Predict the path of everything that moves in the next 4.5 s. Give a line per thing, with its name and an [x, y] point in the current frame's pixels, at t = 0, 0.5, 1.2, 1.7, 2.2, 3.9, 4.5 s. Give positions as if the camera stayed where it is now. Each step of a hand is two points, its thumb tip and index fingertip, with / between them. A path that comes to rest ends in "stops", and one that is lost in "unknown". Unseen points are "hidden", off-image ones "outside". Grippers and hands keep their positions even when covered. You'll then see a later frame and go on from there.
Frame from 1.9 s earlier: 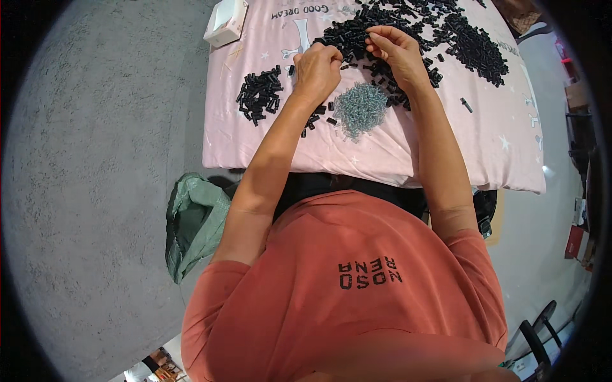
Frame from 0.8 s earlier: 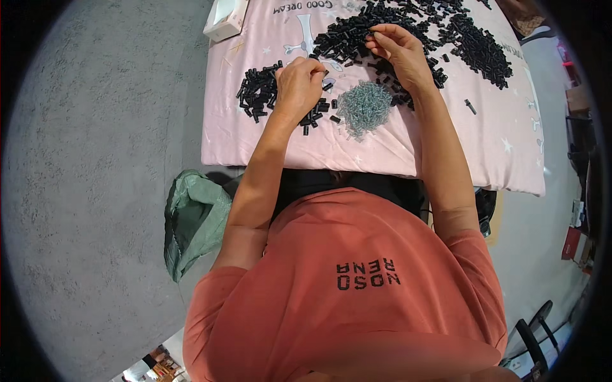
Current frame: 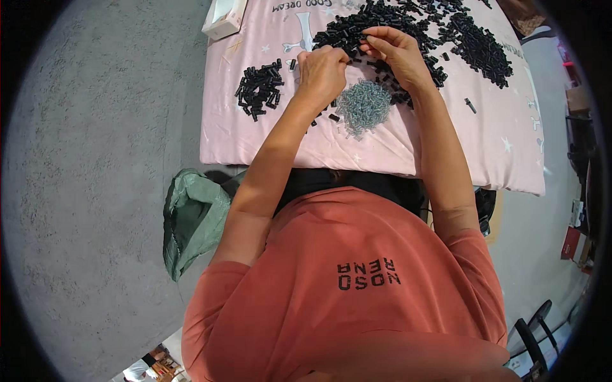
left hand: [344, 64]/[345, 62] [344, 75]/[343, 74] [343, 62]/[344, 60] [342, 72]/[344, 69] [341, 71]/[338, 68] [347, 45]/[344, 44] [347, 62]/[345, 59]
right hand: [370, 38]/[364, 33] [367, 39]/[361, 33] [370, 37]/[364, 32] [367, 41]/[360, 35] [367, 40]/[359, 34] [369, 40]/[359, 36] [380, 32]/[372, 28]

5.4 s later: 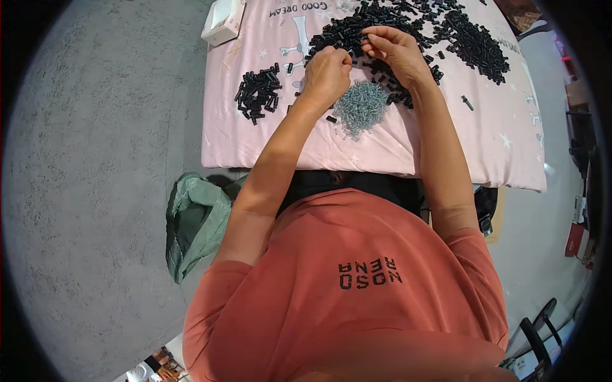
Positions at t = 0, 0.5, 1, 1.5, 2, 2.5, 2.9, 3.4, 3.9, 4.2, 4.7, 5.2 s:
small black plastic clip piece: [365, 36] [370, 33] [364, 36] [354, 45] [355, 44] [364, 37] [361, 40] [358, 42] [355, 45] [353, 47] stops
left hand: [346, 65]/[346, 63] [359, 63]/[358, 59] [349, 59]/[349, 56] unknown
right hand: [371, 35]/[362, 31] [375, 33]/[368, 29] [368, 36]/[361, 32] [361, 43]/[352, 40] [361, 41]/[352, 40] [369, 36]/[359, 33] [367, 38]/[358, 35] [363, 40]/[354, 38] [360, 42]/[351, 40] [358, 45]/[348, 44] stops

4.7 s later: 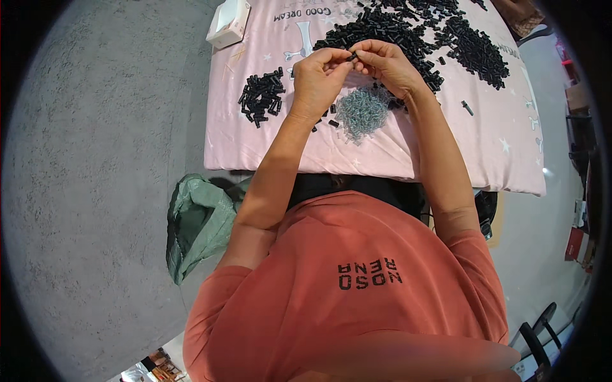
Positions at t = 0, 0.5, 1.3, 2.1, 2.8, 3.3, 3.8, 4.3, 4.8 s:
small black plastic clip piece: [354, 54] [353, 54] [353, 55] [351, 58] [347, 59] [346, 63] [348, 66] [345, 68] [276, 71]
small black plastic clip half: [350, 58] [347, 57] [350, 59] [349, 62] [346, 62] [346, 65] [348, 68] [346, 70] [275, 72]
left hand: [350, 65]/[347, 57] [345, 61]/[346, 55] [345, 67]/[349, 61] [342, 69]/[346, 66] [340, 68]/[343, 65] [348, 71]/[344, 60] [351, 76]/[351, 59] [349, 74]/[350, 62] [282, 73]/[279, 64]
right hand: [358, 52]/[351, 51] [359, 50]/[350, 50] [358, 53]/[348, 50] [357, 55]/[347, 53] [351, 57]/[343, 56] [350, 59]/[341, 55] [351, 62]/[342, 51] [351, 64]/[342, 54] [360, 50]/[353, 43]

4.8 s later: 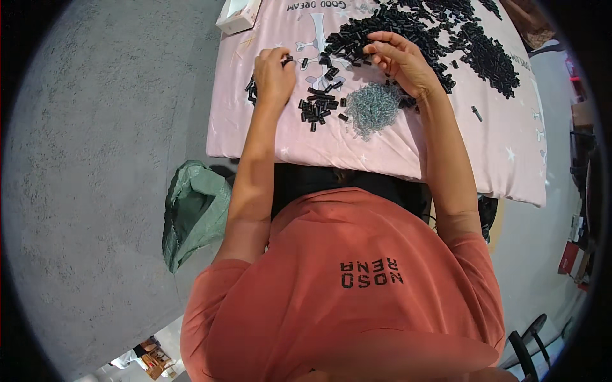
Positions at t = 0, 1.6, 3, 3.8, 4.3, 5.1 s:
small black plastic clip piece: hidden hidden [381, 35] [378, 41] [379, 41] [366, 52]
left hand: [293, 62]/[290, 54] [289, 61]/[287, 55] [334, 62]/[334, 54] [350, 65]/[350, 63] [344, 60]/[344, 57] [354, 60]/[352, 57]

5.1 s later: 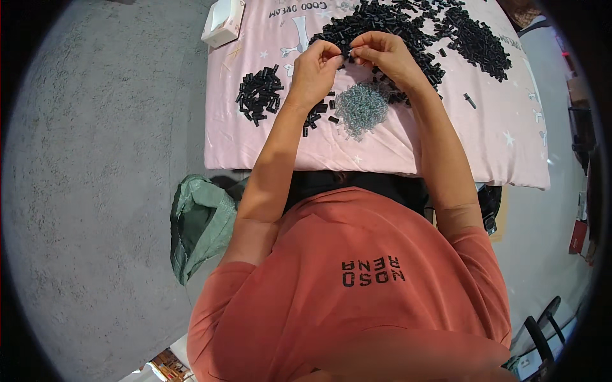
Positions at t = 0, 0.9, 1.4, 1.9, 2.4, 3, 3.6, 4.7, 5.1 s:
small black plastic clip piece: [351, 51] [364, 32] [360, 39] [356, 46] [349, 52] [353, 47] stops
small metal spring: hidden hidden hidden [342, 56] [344, 55] [351, 50] [355, 48] hidden hidden
left hand: [339, 61]/[337, 58] [345, 81]/[347, 78] [343, 87]/[343, 83] [337, 60]/[336, 59] [340, 58]/[336, 57] [337, 56]/[335, 55] [342, 71]/[338, 65] [346, 58]/[345, 53] [346, 58]/[345, 54]
right hand: [357, 49]/[352, 46] [371, 32]/[363, 27] [364, 38]/[356, 36] [359, 43]/[353, 45] [353, 48]/[349, 53] [356, 45]/[351, 48] [360, 45]/[353, 43] [358, 45]/[349, 45] [357, 46]/[348, 44]

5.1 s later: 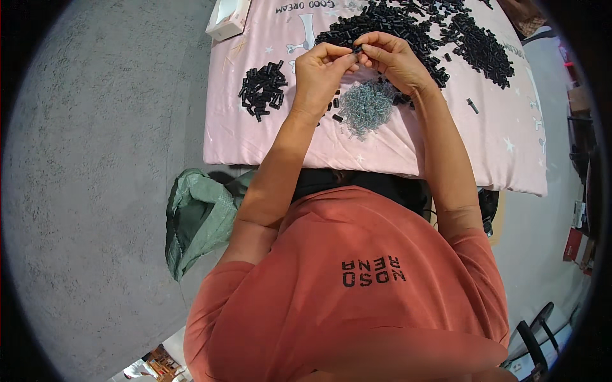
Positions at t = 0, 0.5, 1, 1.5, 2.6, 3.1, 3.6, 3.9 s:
small black plastic clip piece: [360, 48] [358, 50] [358, 48] [359, 46] [359, 53] [362, 62] stops
small black plastic clip half: [355, 52] [355, 53] [354, 51] [356, 50] [358, 55] [361, 64] [362, 69] [359, 65]
left hand: [353, 57]/[352, 53] [352, 60]/[350, 60] [349, 56]/[348, 56] [350, 54]/[348, 54] [361, 64]/[351, 53] [366, 74]/[364, 52] [369, 78]/[365, 59] [364, 73]/[360, 57]
right hand: [364, 46]/[355, 44] [363, 48]/[354, 44] [363, 48]/[353, 42] [365, 47]/[355, 39] [364, 50]/[354, 39] [364, 55]/[352, 40] [365, 64]/[350, 46] [364, 62]/[349, 46]

